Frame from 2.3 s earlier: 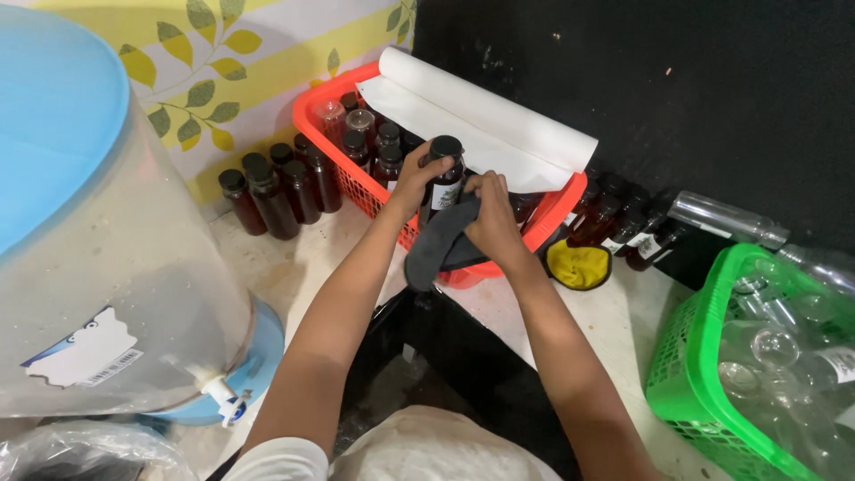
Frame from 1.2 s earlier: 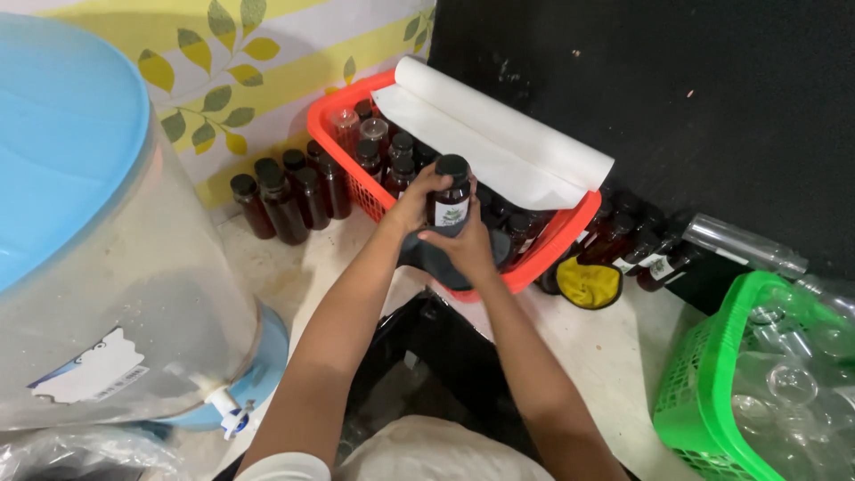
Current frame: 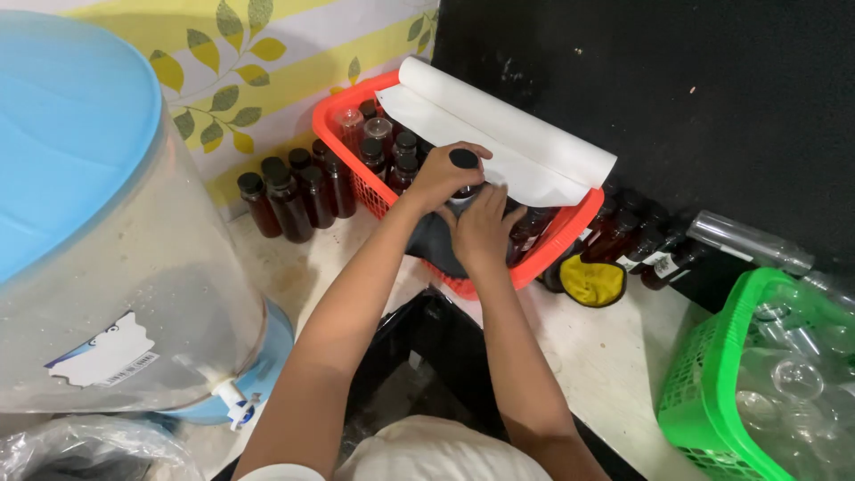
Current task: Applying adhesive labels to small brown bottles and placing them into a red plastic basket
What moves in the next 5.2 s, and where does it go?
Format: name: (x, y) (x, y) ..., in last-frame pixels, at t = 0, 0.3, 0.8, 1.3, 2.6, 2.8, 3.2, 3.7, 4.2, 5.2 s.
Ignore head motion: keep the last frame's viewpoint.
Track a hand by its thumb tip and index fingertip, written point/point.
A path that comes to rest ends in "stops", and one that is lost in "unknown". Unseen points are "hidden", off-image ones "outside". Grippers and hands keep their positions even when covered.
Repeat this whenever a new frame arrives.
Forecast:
brown bottle with black cap and white label: (462, 187) (455, 192) (453, 197) (455, 194) (448, 199) (451, 189) (464, 192) (453, 197) stops
left hand: (484, 179)/(484, 173) (479, 182)/(481, 167) (477, 178)/(475, 168) (478, 183)/(472, 172) (473, 186)/(469, 176) (471, 190)/(465, 176) (487, 177)/(469, 145) (483, 183)/(463, 143) (476, 184)/(456, 145) (467, 194)/(468, 142)
right hand: (436, 205)/(482, 191) (433, 225)/(463, 169) (429, 235)/(461, 190) (430, 221)/(448, 181) (422, 222)/(462, 167) (426, 208)/(454, 161) (434, 217)/(447, 185) (425, 236)/(463, 190) (426, 226)/(443, 189) (430, 243)/(461, 199)

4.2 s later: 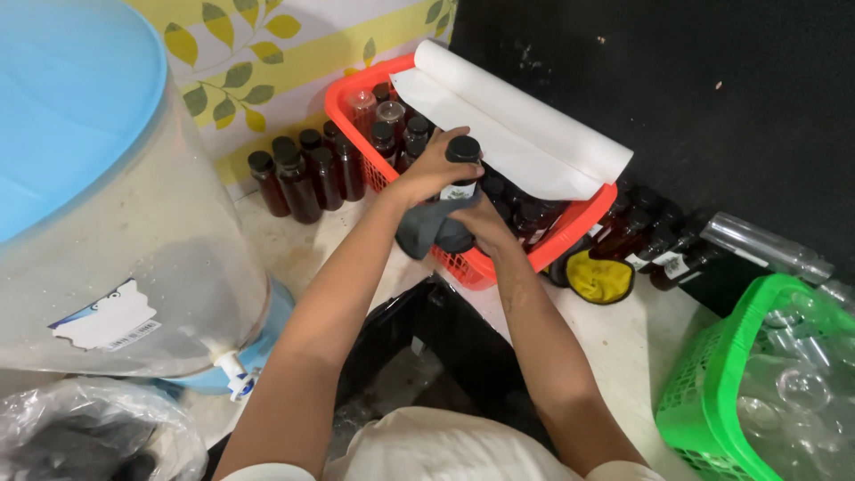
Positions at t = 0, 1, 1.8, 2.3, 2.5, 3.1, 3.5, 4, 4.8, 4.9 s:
dark gray cloth: (433, 227) (434, 244) (438, 247) (441, 223) (438, 229) (438, 222) (439, 244) (431, 227) (434, 238) (432, 240)
left hand: (486, 173)/(468, 132) (476, 184)/(480, 130) (499, 170)/(480, 143) (495, 182)/(473, 142) (495, 184)/(476, 139) (492, 185)/(486, 141) (485, 192)/(480, 145) (486, 182)/(475, 133) (489, 166)/(483, 154) (487, 167)/(483, 157)
right hand: (433, 214)/(452, 177) (437, 232)/(471, 189) (440, 233)/(462, 199) (429, 188)/(454, 160) (435, 214)/(457, 183) (436, 197)/(453, 165) (436, 231)/(453, 196) (427, 213)/(448, 172) (427, 228)/(443, 192) (427, 230)/(444, 194)

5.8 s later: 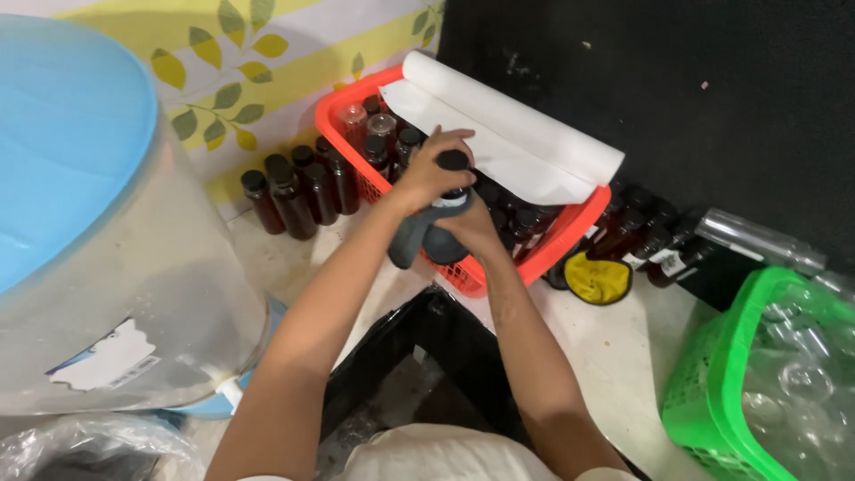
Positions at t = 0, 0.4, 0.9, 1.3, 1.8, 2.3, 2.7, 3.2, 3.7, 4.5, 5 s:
brown bottle with black cap and white label: (452, 192) (456, 182) (451, 190) (452, 183) (448, 197) (455, 173) (454, 186) (459, 170) (456, 190) (457, 177) (450, 182)
dark gray cloth: (427, 235) (433, 229) (427, 239) (431, 228) (428, 244) (437, 219) (434, 228) (443, 224) (432, 243) (438, 231) (431, 244)
left hand: (477, 180)/(475, 160) (481, 171)/(476, 162) (476, 173)/(476, 160) (476, 173)/(471, 161) (476, 175)/(477, 165) (477, 175)/(474, 159) (480, 176)/(477, 162) (476, 172)/(475, 159) (478, 173)/(483, 153) (475, 165)/(473, 125) (470, 162)/(466, 131)
right hand: (426, 225)/(448, 186) (427, 203)/(457, 163) (424, 224)/(443, 195) (423, 205)/(451, 170) (420, 233)/(442, 201) (424, 188)/(470, 135) (424, 208)/(446, 178) (443, 196)/(445, 160) (438, 224)/(468, 174) (438, 201)/(477, 156) (434, 220)/(436, 197)

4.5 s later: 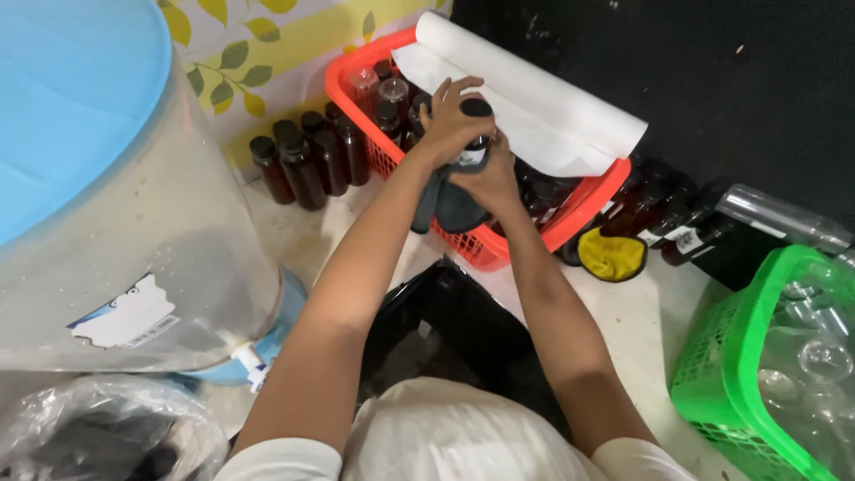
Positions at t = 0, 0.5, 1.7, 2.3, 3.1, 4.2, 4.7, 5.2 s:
brown bottle with black cap and white label: (472, 146) (463, 151) (466, 132) (456, 151) (450, 154) (461, 139) (443, 154) (455, 137)
dark gray cloth: (449, 203) (441, 217) (449, 190) (440, 206) (429, 207) (443, 194) (426, 207) (436, 191)
left hand: (491, 132)/(489, 90) (486, 128)/(481, 95) (492, 126)/(468, 100) (482, 131)/(469, 106) (477, 133)/(463, 95) (483, 131)/(466, 100) (471, 130)/(462, 94) (477, 131)/(469, 106)
right hand: (449, 172)/(490, 125) (444, 192)/(447, 168) (438, 155)/(458, 115) (430, 179)/(472, 144) (437, 185)/(458, 154) (434, 160)/(476, 116) (410, 194)/(451, 159) (428, 156)/(470, 119)

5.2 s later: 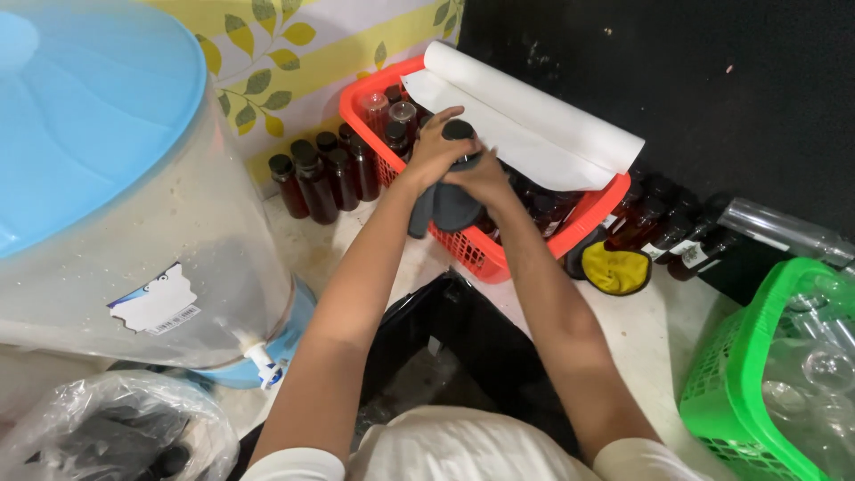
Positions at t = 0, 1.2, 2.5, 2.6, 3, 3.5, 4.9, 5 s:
brown bottle with black cap and white label: (461, 156) (456, 174) (458, 171) (462, 160) (456, 171) (459, 161) (458, 172) (458, 171)
dark gray cloth: (444, 207) (439, 224) (448, 235) (447, 216) (440, 230) (443, 209) (438, 230) (441, 232)
right hand: (435, 174)/(476, 140) (432, 202)/(470, 169) (440, 212)/(473, 164) (447, 189)/(478, 147) (435, 220)/(452, 184) (438, 185)/(474, 142) (440, 212)/(467, 179) (437, 212)/(467, 179)

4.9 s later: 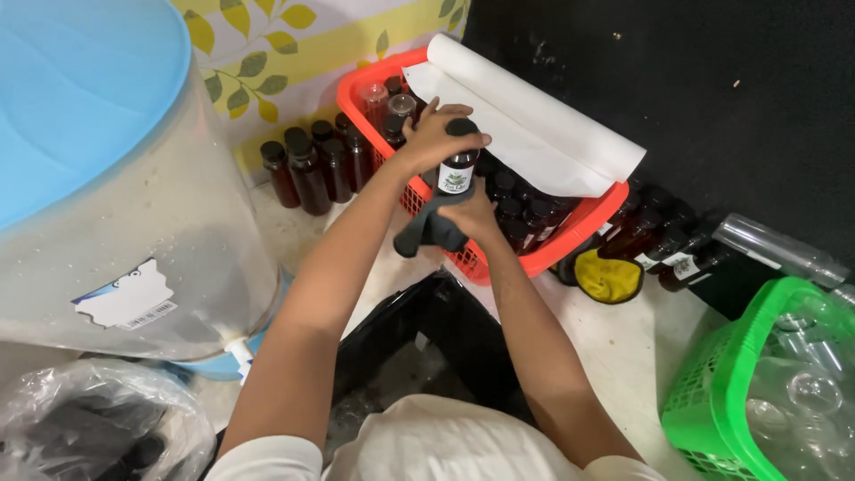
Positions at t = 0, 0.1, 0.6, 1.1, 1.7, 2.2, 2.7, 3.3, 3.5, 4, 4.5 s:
brown bottle with black cap and white label: (456, 170) (455, 168) (457, 167) (461, 163) (462, 153) (455, 169) (460, 161) (454, 169) stops
dark gray cloth: (432, 226) (435, 229) (436, 219) (438, 211) (447, 206) (432, 231) (439, 212) (434, 238) (443, 223) stops
left hand: (491, 141)/(477, 128) (490, 144)/(476, 137) (485, 142)/(485, 129) (476, 154)/(497, 124) (481, 147)/(480, 146) (482, 146)/(479, 139) (480, 149)/(478, 142) (481, 146)/(477, 141) (483, 148)/(480, 144) (482, 154)/(476, 146) (478, 147)/(479, 144)
right hand: (435, 208)/(464, 176) (432, 208)/(464, 177) (447, 200)/(456, 165) (435, 179)/(445, 146) (445, 176)/(454, 130) (436, 212)/(453, 179) (437, 182)/(448, 140) (440, 215)/(446, 192) (443, 193)/(470, 152) (434, 204)/(443, 164) (440, 200)/(476, 145)

